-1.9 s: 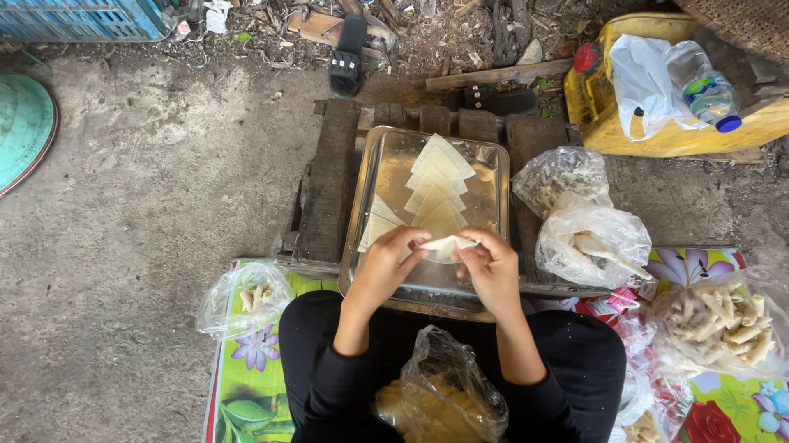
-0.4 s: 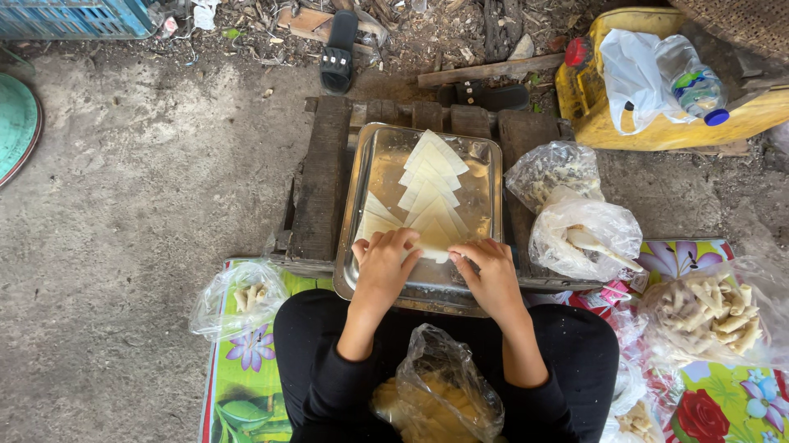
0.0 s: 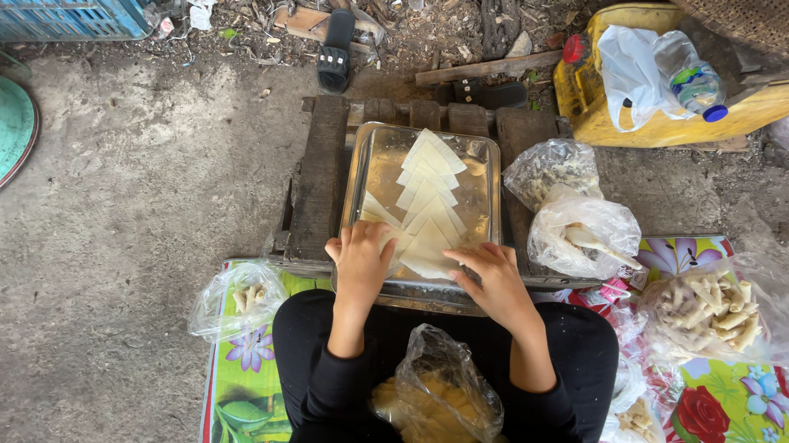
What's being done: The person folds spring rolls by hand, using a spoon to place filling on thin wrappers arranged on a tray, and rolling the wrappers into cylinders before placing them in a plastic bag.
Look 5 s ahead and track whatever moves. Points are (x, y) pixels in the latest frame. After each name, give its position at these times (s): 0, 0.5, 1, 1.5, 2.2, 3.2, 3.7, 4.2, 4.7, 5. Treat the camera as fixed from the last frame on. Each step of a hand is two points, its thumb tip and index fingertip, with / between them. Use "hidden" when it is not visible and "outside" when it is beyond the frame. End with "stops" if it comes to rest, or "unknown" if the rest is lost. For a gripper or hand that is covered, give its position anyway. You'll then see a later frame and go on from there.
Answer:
triangular spring roll wrapper: (385, 230) (385, 230) (386, 239) (380, 241) (377, 230) (311, 228) (379, 231) (337, 222) (343, 223) (320, 224)
triangular spring roll wrapper: hidden hidden hidden hidden hidden (367, 231) (393, 259) (367, 259) (370, 267) (363, 254)
left hand: (394, 241)/(388, 227) (413, 258)/(403, 249) (386, 237)/(366, 220) (362, 230)/(355, 222) (363, 219)/(360, 213) (283, 225)/(276, 229) (363, 221)/(359, 212) (319, 215)/(316, 205) (326, 215)/(324, 210) (304, 216)/(303, 212)
right hand: (450, 273)/(447, 251) (449, 269)/(448, 254) (451, 269)/(449, 255) (455, 265)/(455, 255) (435, 263)/(433, 252) (378, 283)/(367, 258) (412, 260)/(405, 247) (378, 281)/(370, 269) (371, 275)/(371, 256) (371, 249)/(368, 235)

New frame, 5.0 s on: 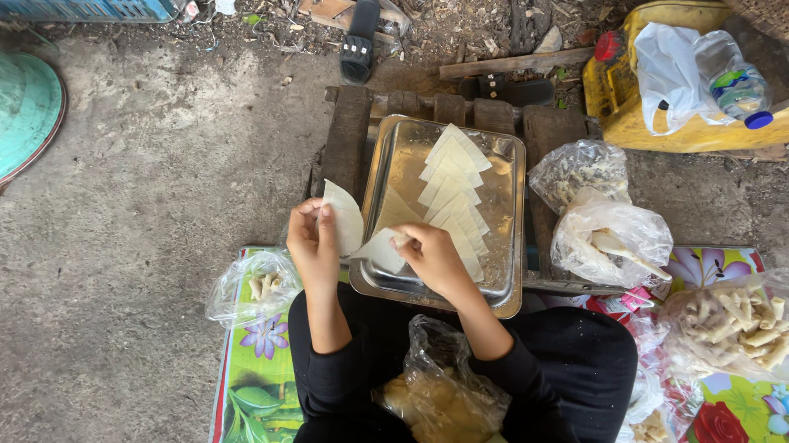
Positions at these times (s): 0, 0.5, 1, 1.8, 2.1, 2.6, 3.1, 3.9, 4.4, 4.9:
triangular spring roll wrapper: (344, 218) (368, 223) (430, 237) (440, 290) (452, 272) (457, 274) (457, 274) (458, 266) stops
triangular spring roll wrapper: (382, 250) hidden hidden (387, 230) stops
left hand: (325, 209)/(324, 204) (355, 214)/(351, 205) (412, 239)/(413, 231) (446, 277)/(452, 251) (457, 252)/(447, 233) (453, 251)/(439, 242) (449, 247)/(439, 235) (440, 253)/(435, 244) stops
right hand: (391, 245)/(388, 231) (385, 262)/(384, 221) (442, 237)/(429, 237) (459, 277)/(459, 268) (488, 250)/(486, 242) (589, 227)/(593, 220) (583, 184)/(569, 174) (559, 195)/(567, 183) (571, 184)/(575, 185) (583, 170)/(590, 166)

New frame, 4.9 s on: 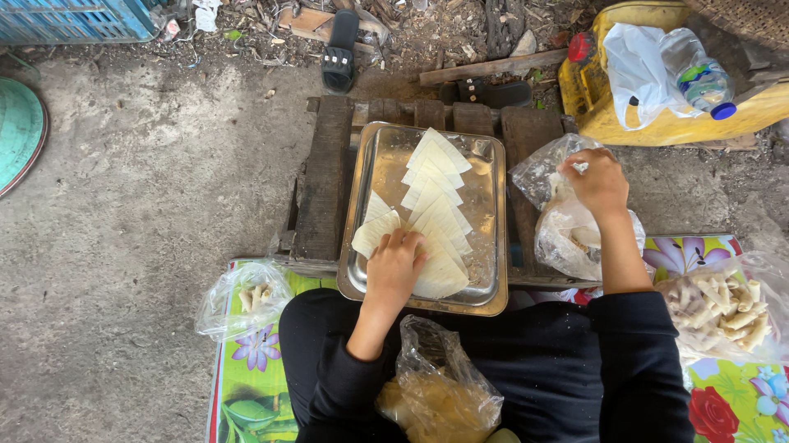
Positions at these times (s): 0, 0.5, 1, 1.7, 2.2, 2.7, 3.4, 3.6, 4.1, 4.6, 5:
clear plastic bag smeared with white paste: (552, 169) (559, 168) (568, 165) (572, 165) (566, 166) stops
left hand: (426, 255)/(420, 243) (430, 250)/(423, 242) (531, 172)/(528, 171) (524, 153)/(528, 150) (539, 158)/(530, 135) (426, 172)/(416, 146) (425, 179)/(417, 155) stops
right hand: (563, 168)/(569, 163) (555, 205)/(548, 185) (559, 207)/(547, 177) (558, 212)/(550, 198) (595, 179)/(580, 162) (503, 160)/(482, 152) (467, 134)/(444, 110) (462, 162)/(428, 148) (467, 123)/(443, 121) (488, 120)/(466, 105) (575, 163)/(568, 152)

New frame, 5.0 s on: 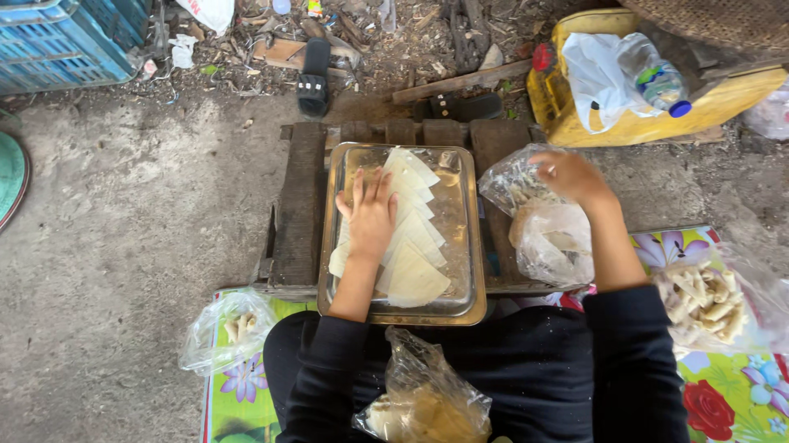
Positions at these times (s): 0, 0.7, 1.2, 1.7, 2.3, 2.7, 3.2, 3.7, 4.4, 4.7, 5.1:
clear plastic bag smeared with white paste: (520, 181) (520, 181) (540, 174) (519, 158) (517, 162) (519, 161) (518, 160) (521, 160) (522, 163) (525, 166) (529, 166)
whitish plastic bag of filling with spoon: (552, 242) (562, 256) stops
left hand: (396, 196)/(388, 177) (498, 205)/(505, 202) (492, 173)/(497, 169) (485, 180)/(489, 177) (476, 167)/(481, 154) (482, 168)/(484, 157) (480, 169)/(484, 155) (479, 170)/(484, 154) (478, 169)/(483, 156) (484, 164)/(481, 159) (481, 153)/(484, 144)
right hand: (538, 172)/(531, 162) (554, 253)/(541, 230) (544, 263)/(530, 245) (555, 198)/(530, 173) (537, 184)/(507, 172) (541, 175)/(531, 173) (529, 174)/(503, 164) (541, 184)/(523, 176) (561, 201)/(544, 200) (579, 194)/(563, 187) (585, 212)/(569, 191)

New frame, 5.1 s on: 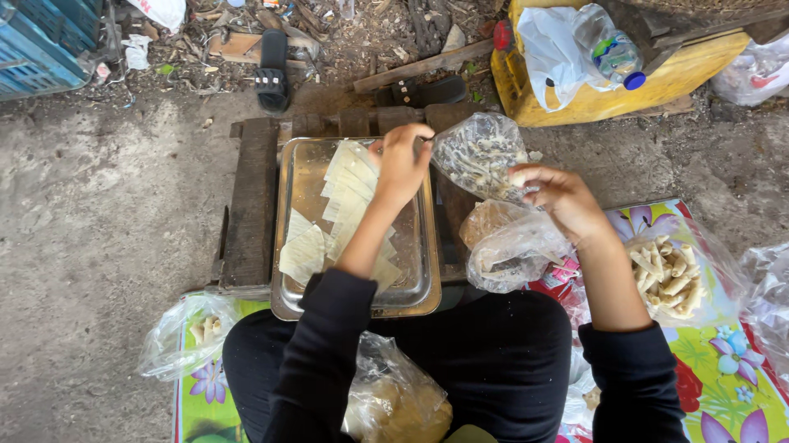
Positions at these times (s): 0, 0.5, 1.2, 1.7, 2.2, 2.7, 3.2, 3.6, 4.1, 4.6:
left hand: (427, 145)/(429, 135) (340, 271)/(337, 258) (344, 306)/(342, 303) (341, 308)/(336, 294) (341, 313)/(335, 295) (345, 243)/(333, 220) (357, 232)/(349, 206) stops
right hand: (534, 200)/(517, 179) (419, 241)/(397, 230) (416, 266)/(395, 253) (411, 258)/(394, 248) (406, 239)/(390, 230) (409, 205)/(378, 201) (407, 230)/(369, 219) (403, 211)/(362, 203) (409, 228)/(365, 225) (404, 204)/(361, 196)

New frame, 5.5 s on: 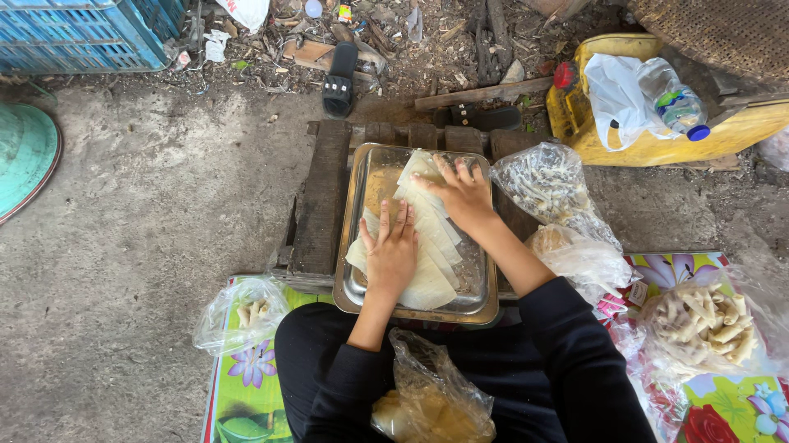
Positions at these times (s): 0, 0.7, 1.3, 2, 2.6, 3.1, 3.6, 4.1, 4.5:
right hand: (453, 193)/(416, 181) (452, 186)/(417, 163) (451, 174)/(419, 149) (481, 232)/(443, 209) (568, 208)/(547, 196) (556, 221)/(556, 210) (548, 199)/(549, 197) (546, 199)/(555, 192) (564, 195)/(568, 195)

